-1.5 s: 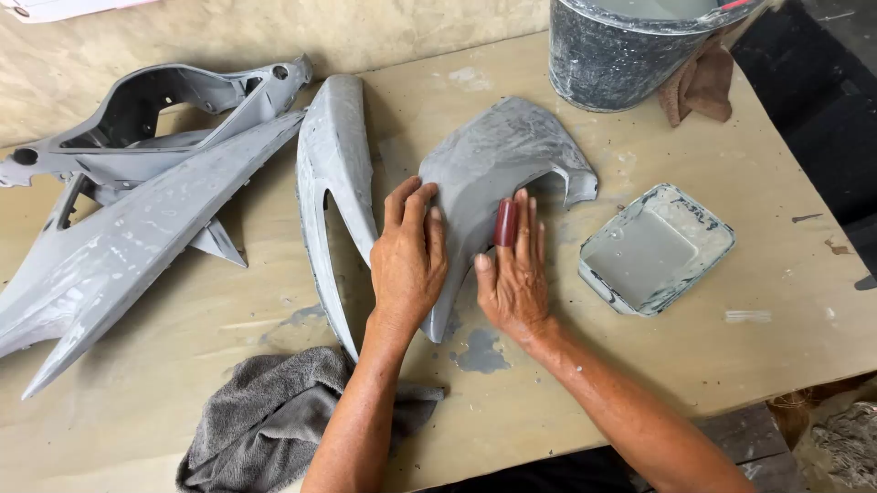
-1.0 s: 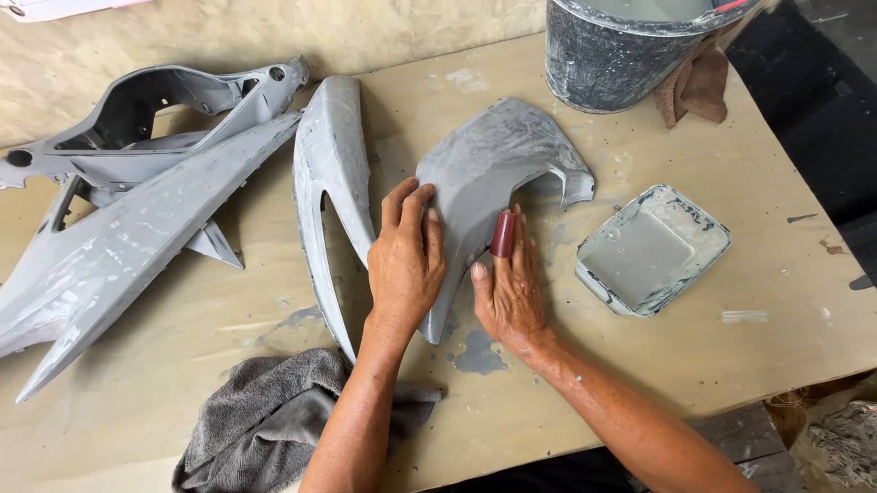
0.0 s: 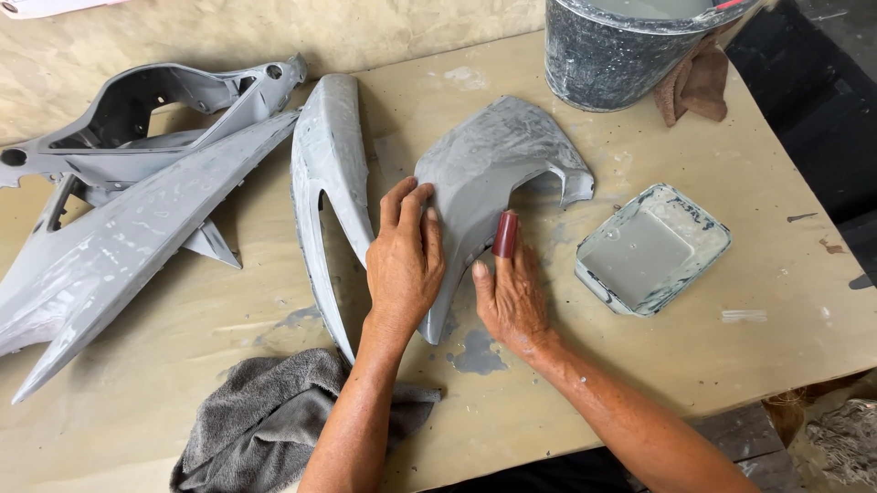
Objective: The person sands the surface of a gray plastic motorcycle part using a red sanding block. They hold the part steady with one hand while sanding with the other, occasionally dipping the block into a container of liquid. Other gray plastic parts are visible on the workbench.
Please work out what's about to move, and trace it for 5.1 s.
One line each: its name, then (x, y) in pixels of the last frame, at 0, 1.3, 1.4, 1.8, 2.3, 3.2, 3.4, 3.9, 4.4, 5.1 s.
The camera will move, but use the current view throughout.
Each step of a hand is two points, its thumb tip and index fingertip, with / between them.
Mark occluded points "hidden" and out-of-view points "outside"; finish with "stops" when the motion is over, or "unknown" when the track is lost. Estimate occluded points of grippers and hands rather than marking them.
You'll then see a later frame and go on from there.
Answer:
red sandpaper roll: (506, 234) (483, 251) (472, 269) (466, 284) (468, 276) (464, 268) (446, 311) (459, 273) (459, 276) (454, 289)
left hand: (428, 213)/(430, 192) (428, 213)/(430, 193) (428, 213)/(430, 192) (427, 211)/(431, 192) (422, 214)/(430, 195) (410, 211)/(422, 196) stops
right hand: (476, 263)/(502, 221) (468, 283)/(474, 241) (449, 310)/(460, 254) (448, 329)/(454, 265) (452, 316)/(457, 256) (446, 305)/(451, 242) (435, 357)/(423, 300) (450, 310)/(442, 263) (441, 317)/(438, 271) (439, 331)/(440, 279)

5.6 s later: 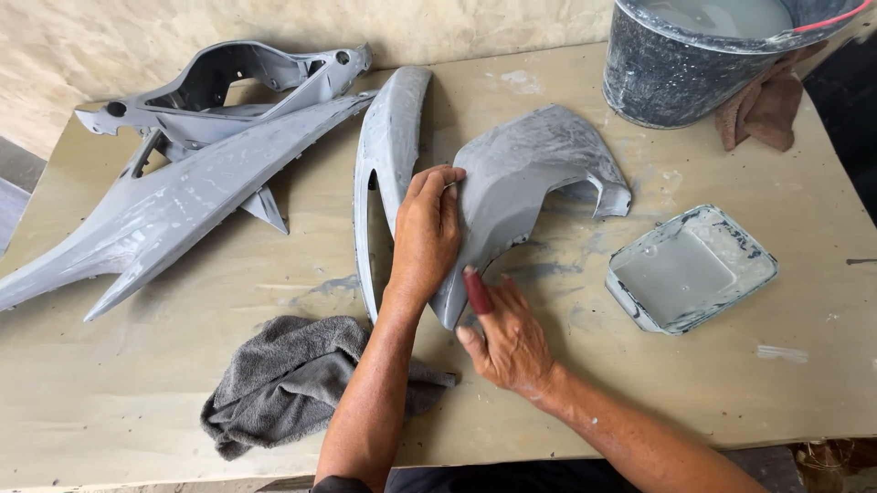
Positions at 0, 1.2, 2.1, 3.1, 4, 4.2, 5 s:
red sandpaper roll: (478, 293) (506, 233) (508, 237) (538, 217) (542, 230) (545, 218) (540, 236)
left hand: (450, 190)/(463, 178) (480, 189)/(463, 163) stops
right hand: (461, 330)/(466, 270) (490, 263)/(482, 248) (495, 266)/(488, 262) (515, 239)/(514, 228) (516, 241)/(501, 242) (524, 234)/(508, 239) (516, 244)/(500, 249)

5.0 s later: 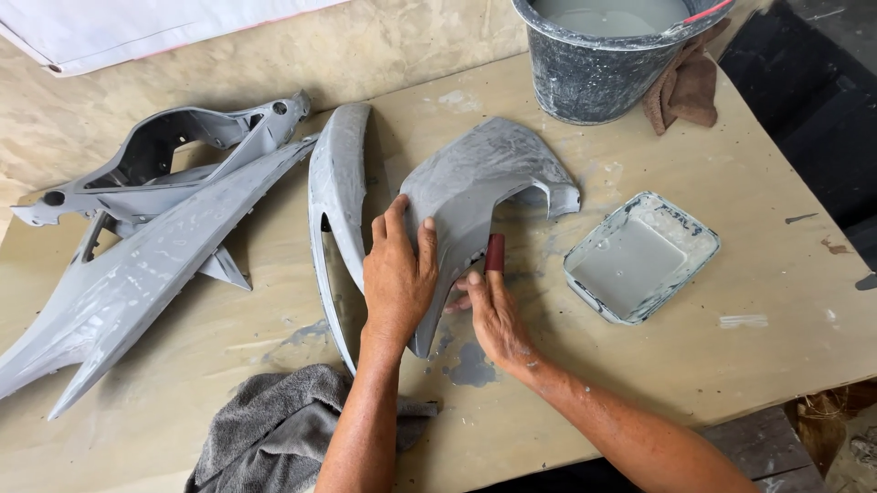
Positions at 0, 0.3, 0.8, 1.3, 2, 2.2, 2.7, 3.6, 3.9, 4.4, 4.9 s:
red sandpaper roll: (495, 253) (496, 250) (500, 235) (501, 228) (500, 234) (493, 253) (477, 253) (472, 255) (482, 244) (495, 235) (459, 279)
right hand: (471, 267)/(460, 271) (471, 269)/(461, 276) (474, 258)/(475, 243) (479, 252)/(482, 234) (471, 261)/(469, 259) (471, 275)/(475, 264) (465, 276)/(456, 271) (462, 288)/(460, 270) (465, 266)/(463, 249) (479, 261)/(483, 250) (446, 303)/(440, 280)

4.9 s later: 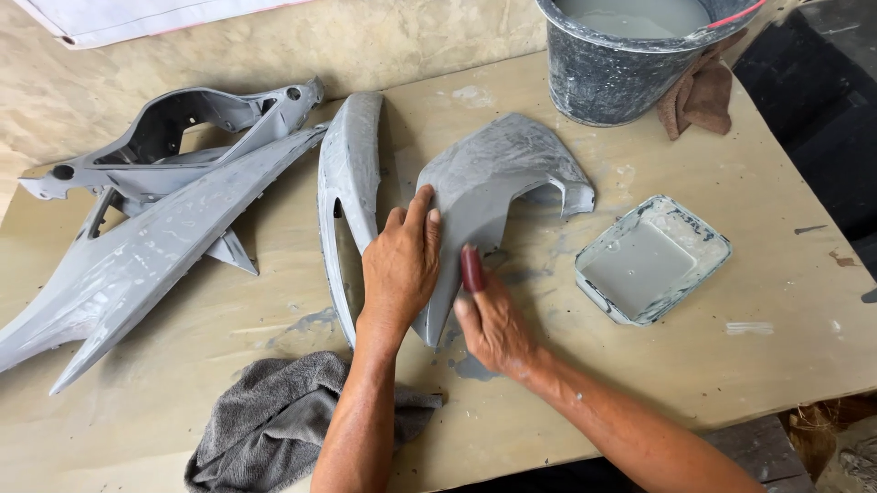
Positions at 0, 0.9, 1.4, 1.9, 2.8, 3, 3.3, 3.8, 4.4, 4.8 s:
red sandpaper roll: (471, 270) (467, 277) (488, 242) (476, 258) (484, 253) (499, 238) (505, 233) (494, 248) (486, 249) (482, 256)
right hand: (458, 292)/(451, 270) (453, 306)/(453, 257) (473, 279)/(470, 271) (461, 283)/(458, 265) (468, 277)/(470, 253) (476, 267)/(479, 242) (484, 259)/(487, 254) (472, 270)/(477, 263) (467, 269)/(471, 241) (464, 281)/(467, 242)

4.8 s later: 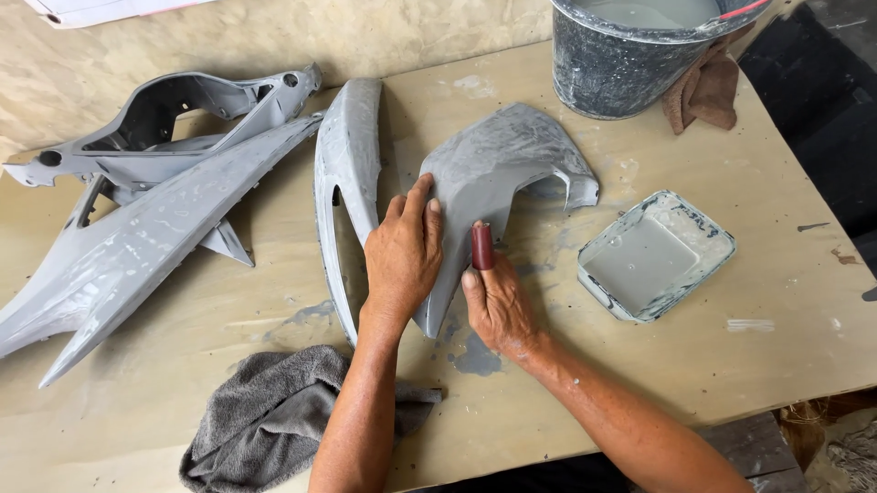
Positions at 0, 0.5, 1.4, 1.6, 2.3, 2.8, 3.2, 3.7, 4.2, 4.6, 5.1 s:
red sandpaper roll: (482, 248) (483, 247) (491, 246) (509, 223) (499, 235) (503, 229) (502, 232) (496, 244) (499, 247) (501, 244) (517, 231)
right hand: (465, 273)/(467, 233) (465, 279)/(467, 238) (469, 269)/(468, 250) (484, 251)/(486, 240) (482, 259)/(485, 232) (483, 258)/(481, 240) (478, 266)/(478, 252) (473, 266)/(471, 263) (472, 268)/(471, 261) (478, 271)/(472, 257) (499, 254)/(492, 244)

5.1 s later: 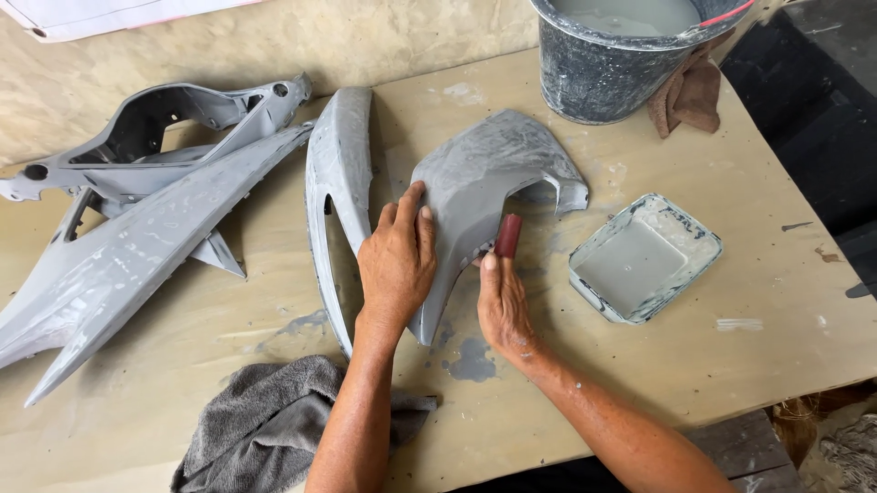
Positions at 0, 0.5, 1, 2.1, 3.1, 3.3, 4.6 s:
red sandpaper roll: (508, 236) (490, 246) (461, 287) (450, 329) (451, 322) (449, 328) (461, 288)
right hand: (491, 258)/(484, 248) (471, 271)/(470, 259) (440, 324)/(440, 277) (440, 369)/(440, 308) (438, 360)/(437, 301) (438, 367)/(437, 305) (444, 319)/(448, 273)

